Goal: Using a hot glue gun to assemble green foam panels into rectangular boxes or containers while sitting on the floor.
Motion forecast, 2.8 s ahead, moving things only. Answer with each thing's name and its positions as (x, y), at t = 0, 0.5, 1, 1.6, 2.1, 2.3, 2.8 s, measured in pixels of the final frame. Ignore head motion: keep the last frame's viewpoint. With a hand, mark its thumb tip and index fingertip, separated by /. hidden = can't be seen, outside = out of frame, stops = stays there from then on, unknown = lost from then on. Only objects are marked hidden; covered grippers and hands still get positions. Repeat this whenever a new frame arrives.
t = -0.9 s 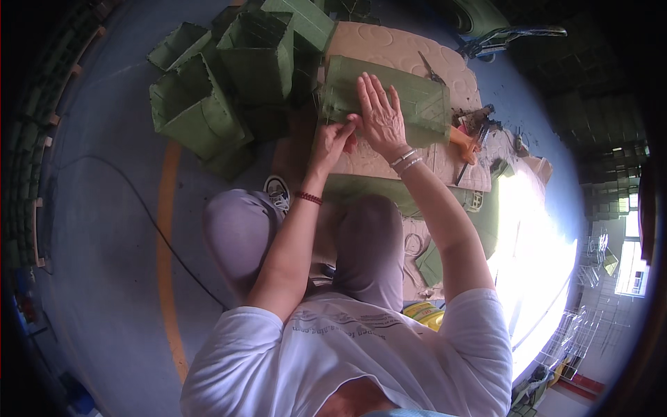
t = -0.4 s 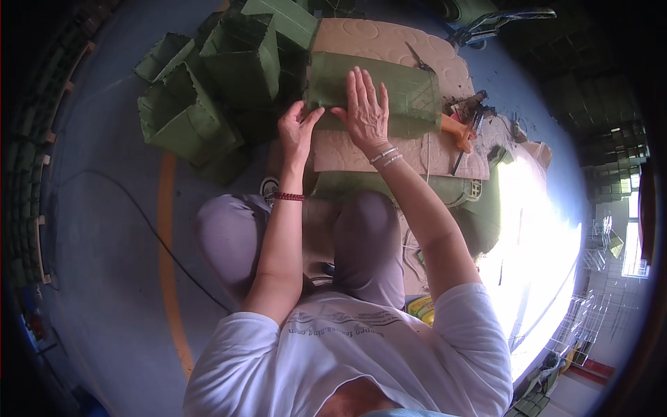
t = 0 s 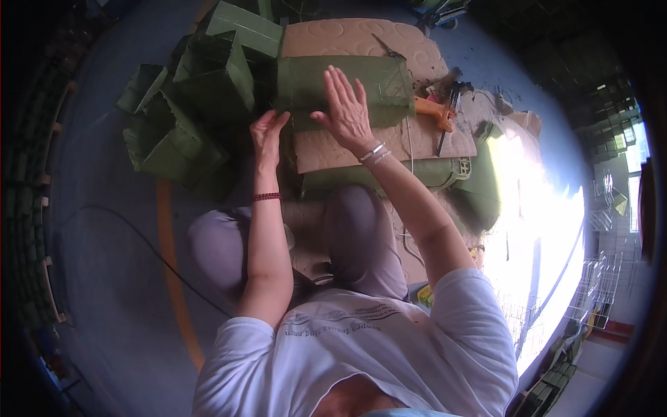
green fabric-covered wire box: (345, 87) (344, 77) (348, 83) (354, 92) (366, 143) (369, 151) (370, 154)
left hand: (288, 114)/(286, 111) (291, 68)/(292, 72) (388, 65)/(366, 61) (402, 128)/(394, 117) (397, 190)/(400, 184) (391, 206)/(396, 201) (402, 209)/(406, 204)
right hand: (321, 111)/(343, 71) (407, 100)/(399, 100) (381, 118)/(385, 112) (407, 118)/(403, 110) (426, 164)/(420, 164) (432, 173)/(424, 175) (419, 175)/(428, 177)

